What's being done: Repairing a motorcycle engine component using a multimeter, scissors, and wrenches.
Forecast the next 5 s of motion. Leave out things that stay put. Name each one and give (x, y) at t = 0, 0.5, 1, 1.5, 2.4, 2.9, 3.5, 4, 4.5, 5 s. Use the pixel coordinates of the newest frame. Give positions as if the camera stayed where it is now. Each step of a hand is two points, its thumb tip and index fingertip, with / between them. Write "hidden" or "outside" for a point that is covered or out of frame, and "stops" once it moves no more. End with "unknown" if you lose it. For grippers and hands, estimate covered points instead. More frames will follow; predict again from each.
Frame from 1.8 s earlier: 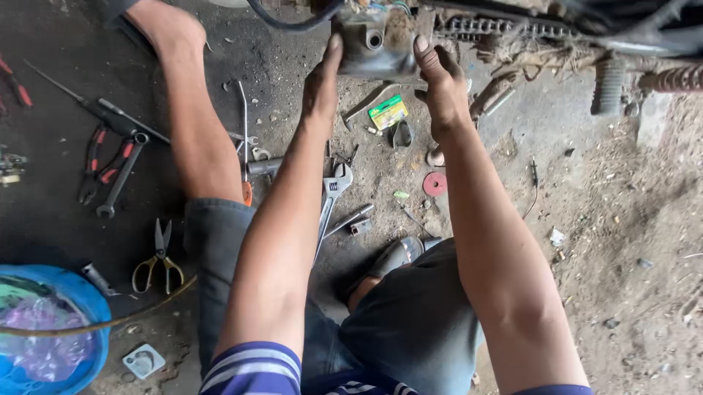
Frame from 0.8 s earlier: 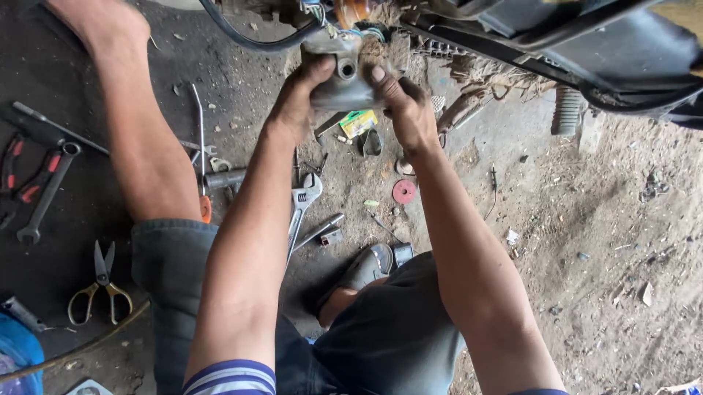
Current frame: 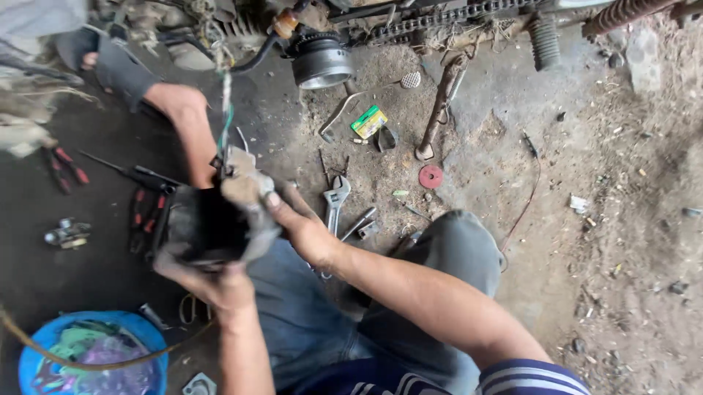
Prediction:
grey metal engine stator cover: (218, 219) (285, 189) (292, 195) (308, 185) (313, 174) (306, 179) (296, 188) (297, 188) (293, 181) (290, 182)
left hand: (244, 262)/(185, 243) (287, 262)/(190, 200) (279, 258)/(203, 196) (304, 263)/(227, 210) (320, 192)/(293, 169) (298, 213)/(246, 163) (321, 231)/(294, 192) (310, 225)/(272, 180) (261, 200)/(230, 156) (247, 187)/(222, 151)
right hand: (268, 190)/(264, 170) (304, 130)/(274, 126) (359, 150)/(303, 137) (389, 166)/(324, 143) (350, 157)/(321, 147) (346, 146)/(317, 138) (335, 138)/(298, 131) (341, 137)/(299, 133) (349, 145)/(306, 137) (344, 147)/(298, 145)

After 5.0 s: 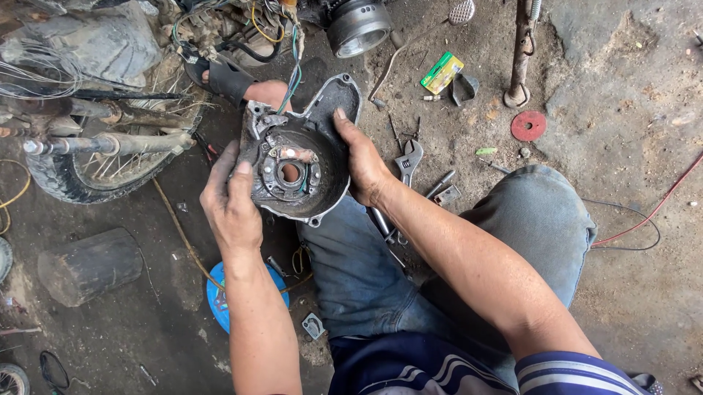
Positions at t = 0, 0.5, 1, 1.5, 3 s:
grey metal engine stator cover: (301, 156) (293, 162) (296, 180) (299, 193) (308, 161)
blue-green stator wire bundle: (295, 64) (295, 64) (285, 87) (255, 103) (280, 91)
left hand: (248, 168)/(236, 145) (226, 152)/(228, 136) (276, 115)/(277, 109) (254, 132)/(264, 140) (301, 176)/(278, 159)
right hand: (341, 108)/(318, 121) (320, 119)/(308, 138) (309, 143)/(308, 158) (306, 161)/(307, 173) (325, 122)/(324, 130)

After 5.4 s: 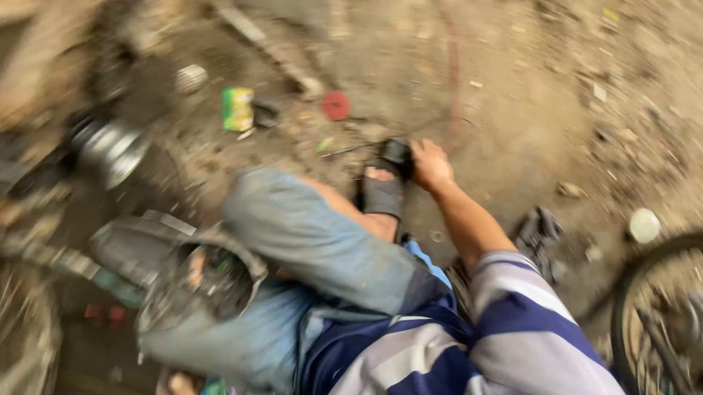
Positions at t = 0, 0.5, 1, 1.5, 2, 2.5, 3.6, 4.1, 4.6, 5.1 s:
black digital multimeter: (398, 157) (298, 358) outside (150, 389) outside (175, 387) stops
test probe with red lead: hidden hidden (394, 132) (394, 86) (234, 323) (190, 366) outside (49, 291) (13, 353) (17, 266)
test probe with black lead: (346, 150) (345, 151) (342, 152) (337, 153) (203, 368) outside (180, 301) (134, 351) (98, 318) (4, 259)
blue-green stator wire bundle: (59, 284) (59, 284) (59, 284) (59, 284) (59, 284) (59, 284) (59, 284) (59, 284) (59, 284) outside
left hand: (178, 370)/(171, 356) outside/(251, 379) outside outside outside outside outside outside outside (12, 382)/outside
right hand: (417, 163)/(415, 142) (330, 373)/(298, 331) (367, 221)/(371, 244) (348, 158)/(339, 166) (227, 384)/(229, 363) outside (185, 352)/(174, 345) outside outside outside

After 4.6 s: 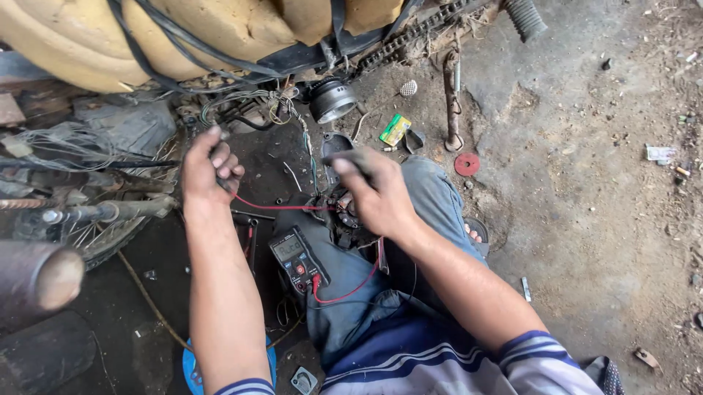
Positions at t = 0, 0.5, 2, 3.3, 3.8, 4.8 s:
test probe with red lead: (218, 176) (285, 127) (309, 145) (287, 167) (280, 181) (277, 179)
test probe with black lead: (349, 160) (305, 113) (334, 105) (293, 138) (358, 204) (360, 198)
blue-green stator wire bundle: (305, 137) (284, 118) (307, 130) (287, 147) (293, 160) (294, 157)
left hand: (216, 127)/(215, 143) (283, 163)/(266, 151) (303, 171)/(285, 143) (277, 147)/(291, 164) (273, 153)/(289, 169) (270, 152)/(286, 169)
right hand: (337, 168)/(330, 171) (280, 146)/(277, 138) (316, 129)/(307, 132) (304, 159)/(307, 132) (373, 208)/(366, 201) (368, 204)/(365, 198)

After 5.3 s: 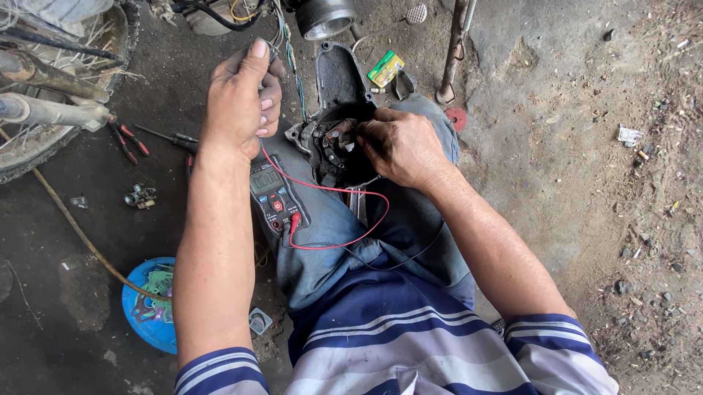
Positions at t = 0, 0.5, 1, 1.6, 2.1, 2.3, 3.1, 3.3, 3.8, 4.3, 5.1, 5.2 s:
test probe with black lead: (357, 132) (356, 131) (360, 120) (354, 147) (356, 145) (356, 145) (364, 153) (362, 151) (360, 151) (358, 157) (363, 146) (362, 146)
left hand: (257, 43)/(275, 72) (258, 44)/(276, 74) (259, 45)/(276, 74) (258, 48)/(274, 76) (261, 47)/(276, 75) (262, 47)/(277, 75) (259, 47)/(275, 76) (258, 47)/(276, 75) (260, 49)/(276, 77) (270, 50)/(284, 79) stops
right hand: (366, 141)/(363, 135) (364, 139)/(358, 131) (384, 126)/(383, 117) (363, 147)/(361, 140) (358, 151)/(351, 141) (356, 150)/(349, 136) (366, 160)/(369, 158) (365, 163)/(365, 157) (364, 161)/(369, 162) (355, 162)/(365, 161) (368, 154)/(374, 150) (367, 155)/(375, 153)

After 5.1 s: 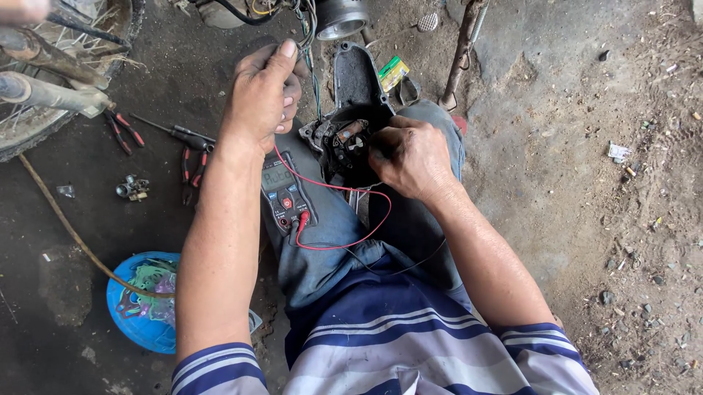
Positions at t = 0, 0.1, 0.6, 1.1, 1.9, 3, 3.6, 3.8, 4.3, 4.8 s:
right hand: (376, 155)/(382, 152) (375, 156)/(383, 154) (374, 157)/(381, 155) (373, 159)/(377, 158) (365, 162)/(364, 157) (368, 159)/(369, 155) stops

